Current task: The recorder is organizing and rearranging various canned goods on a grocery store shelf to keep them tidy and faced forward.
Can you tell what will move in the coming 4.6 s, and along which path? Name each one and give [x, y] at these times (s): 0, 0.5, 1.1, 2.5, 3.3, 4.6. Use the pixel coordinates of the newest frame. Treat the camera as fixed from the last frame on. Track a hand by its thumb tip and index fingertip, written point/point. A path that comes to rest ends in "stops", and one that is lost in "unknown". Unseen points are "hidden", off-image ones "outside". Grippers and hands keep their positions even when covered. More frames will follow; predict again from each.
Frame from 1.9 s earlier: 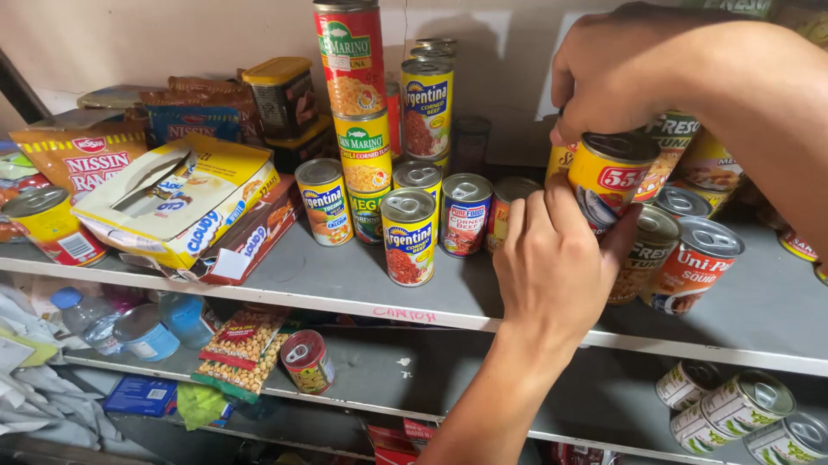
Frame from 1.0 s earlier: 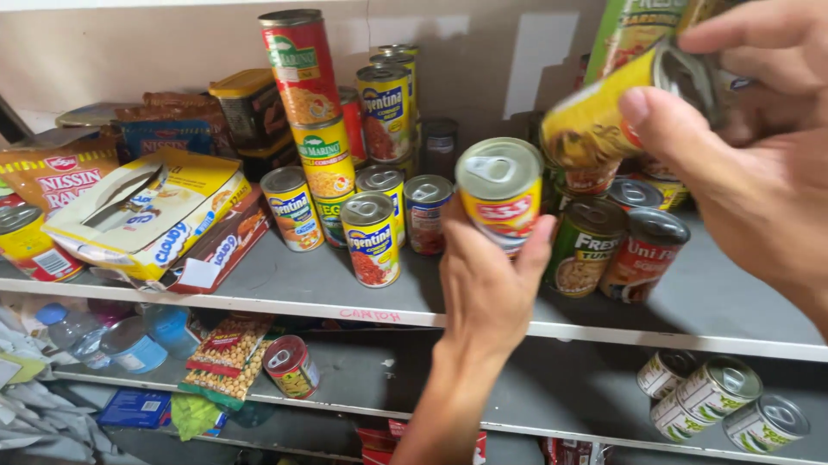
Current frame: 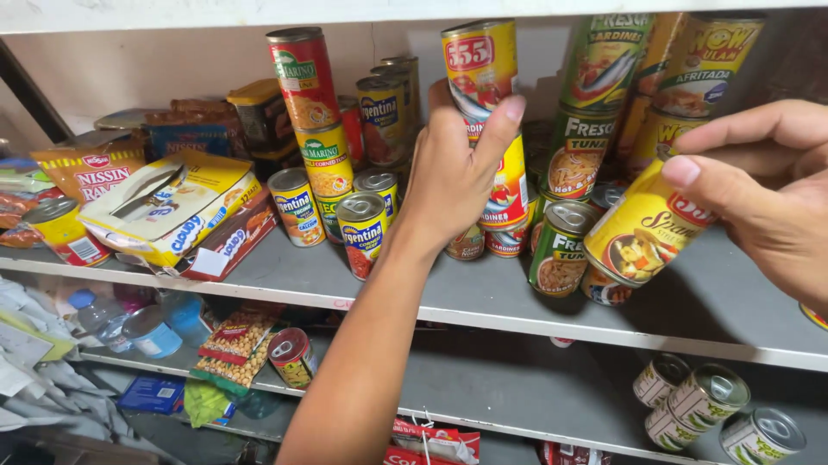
stack of two yellow-red 555 sardine cans: [492, 123] [482, 102] [463, 97] [474, 80] [443, 98] [465, 90]
yellow 555 Spanish-style sardine can: [651, 223] [637, 220] [632, 212] [578, 163] [581, 176] [524, 145]
left hand: [515, 107]/[499, 123] [534, 84]/[479, 76] [531, 86]/[481, 68] [521, 105]/[502, 96] [528, 149]/[519, 128] [527, 133]/[508, 119]
right hand: [677, 165]/[687, 143] [664, 165]/[676, 140] [661, 157]/[682, 127] [579, 129]/[609, 87] [586, 136]/[628, 88] [498, 107]/[534, 74]

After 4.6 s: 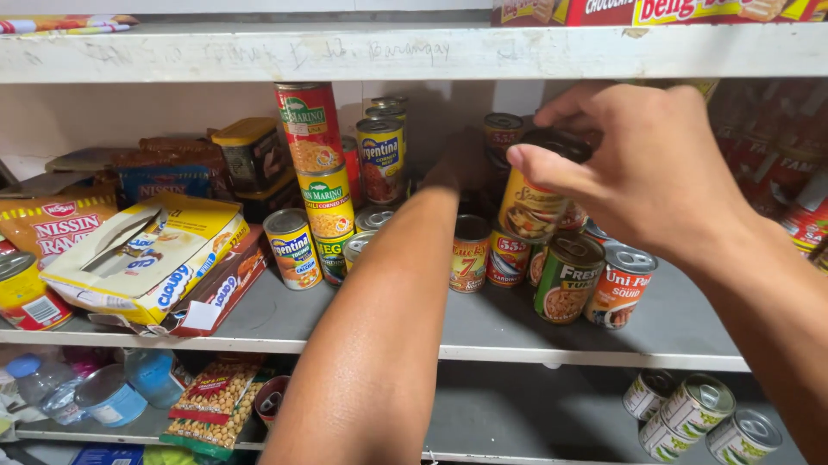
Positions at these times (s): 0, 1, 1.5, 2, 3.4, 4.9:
yellow 555 Spanish-style sardine can: [541, 191] [509, 168] [514, 170] [563, 192] [519, 208] [535, 199]
left hand: [507, 168]/[487, 154] [565, 150]/[571, 146] [515, 152]/[521, 141] [496, 221]/[490, 209] [490, 258]/[501, 217] [737, 337]/[630, 347]
right hand: [517, 157]/[545, 126] [485, 136]/[511, 114] [498, 142]/[525, 113] [548, 156]/[575, 138] [498, 169]/[529, 143] outside/[691, 322]

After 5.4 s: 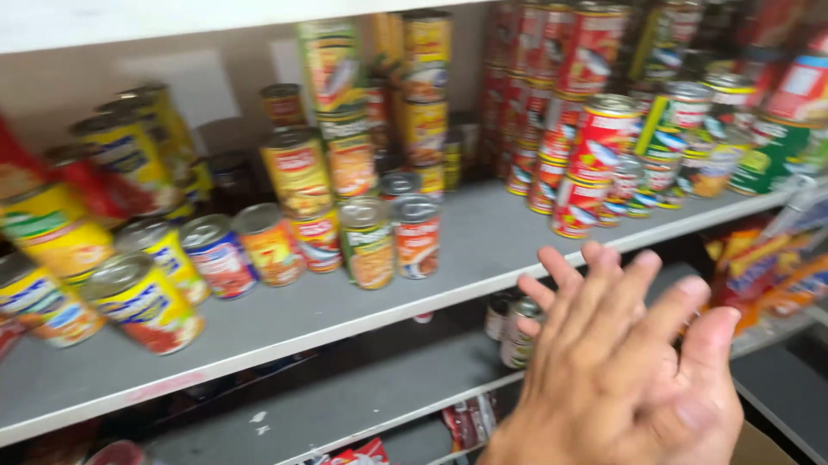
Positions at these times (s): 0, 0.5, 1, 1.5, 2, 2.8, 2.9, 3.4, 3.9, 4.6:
left hand: [710, 412]/[687, 308] outside/[817, 302] outside outside unknown
right hand: [744, 309]/[588, 245] outside/[805, 322] outside unknown

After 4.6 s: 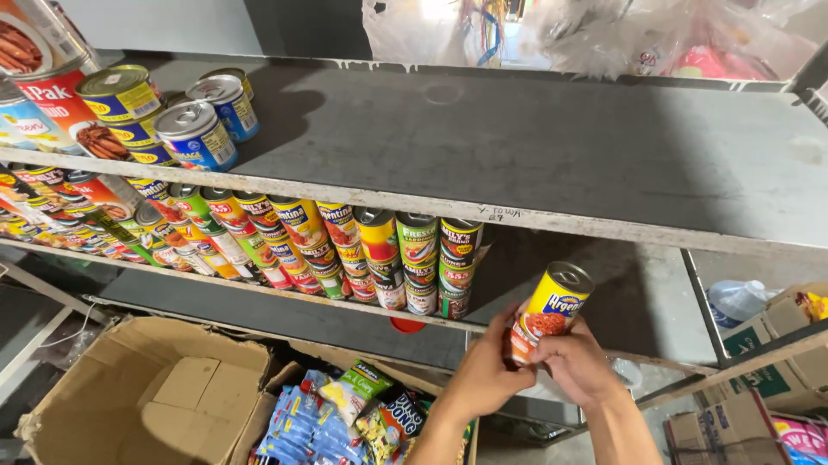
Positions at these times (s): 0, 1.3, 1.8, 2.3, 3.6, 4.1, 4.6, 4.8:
orange Uni-Pak squid can: [523, 344] outside outside outside hidden hidden hidden hidden
yellow Argentina corned beef can: [555, 301] outside outside outside hidden hidden hidden hidden
left hand: [533, 373]/[517, 314] outside outside outside unknown
right hand: [537, 352]/[526, 309] outside outside outside unknown

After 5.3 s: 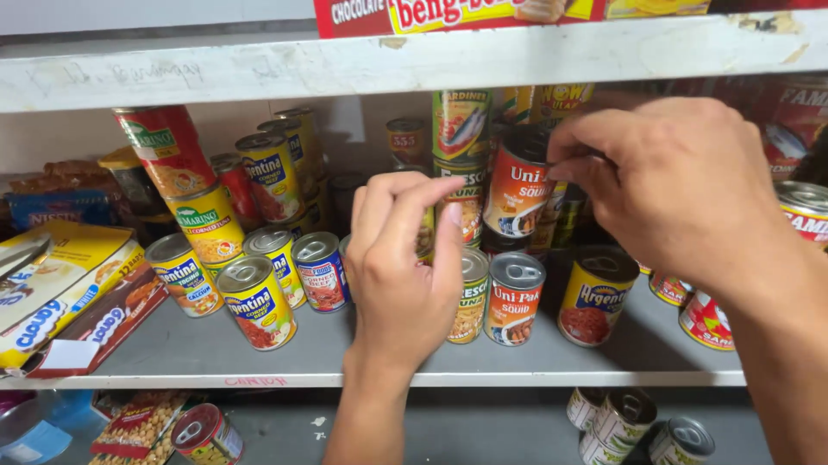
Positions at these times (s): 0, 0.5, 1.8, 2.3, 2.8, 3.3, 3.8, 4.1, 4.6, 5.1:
orange Uni-Pak squid can: [520, 183] [504, 177] [493, 180] [493, 180] [494, 182] [494, 182] hidden hidden hidden hidden
yellow Argentina corned beef can: [595, 298] [595, 298] [595, 298] [595, 298] [595, 298] [582, 288] [333, 290] [313, 292] [126, 224] [92, 219]
left hand: [452, 208]/[453, 180] [466, 199]/[469, 175] [460, 203]/[459, 180] [464, 211]/[465, 185] [468, 229]/[467, 201] [445, 249]/[442, 249] [444, 268]/[419, 204] [361, 248]/[360, 196] [116, 183]/[191, 138] [187, 175]/[179, 168]
right hand: [567, 158]/[566, 150] [529, 158]/[523, 149] [520, 171]/[507, 142] [524, 174]/[509, 144] [604, 237]/[622, 214] [587, 288]/[624, 228] [448, 235]/[472, 155] [393, 208]/[367, 164] [188, 236]/[177, 156] [243, 209]/[255, 149]

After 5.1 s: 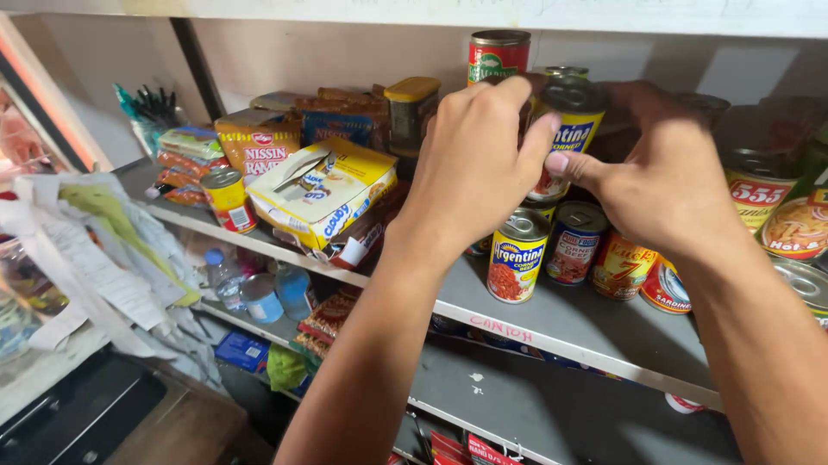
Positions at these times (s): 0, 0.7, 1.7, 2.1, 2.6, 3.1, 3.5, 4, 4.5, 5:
yellow Argentina corned beef can: [563, 139] [538, 161] [534, 147] [553, 129] [579, 88] [564, 103] [558, 88] [526, 113] [525, 147] [524, 151]
left hand: [554, 115]/[534, 107] [547, 119]/[543, 114] [511, 142]/[533, 107] [528, 112]/[539, 94] [523, 100]/[530, 95] [520, 104]/[530, 94] [495, 101]/[501, 99] [478, 109]/[495, 87] [507, 138]/[529, 96] [516, 158]/[530, 127]
right hand: [556, 161]/[587, 101] [534, 196]/[564, 157] [514, 194]/[572, 169] [536, 179]/[588, 157] [569, 125]/[606, 87] [557, 148]/[608, 119] [559, 121]/[597, 97] [532, 157]/[573, 131] [525, 196]/[572, 178] [534, 194]/[566, 170]

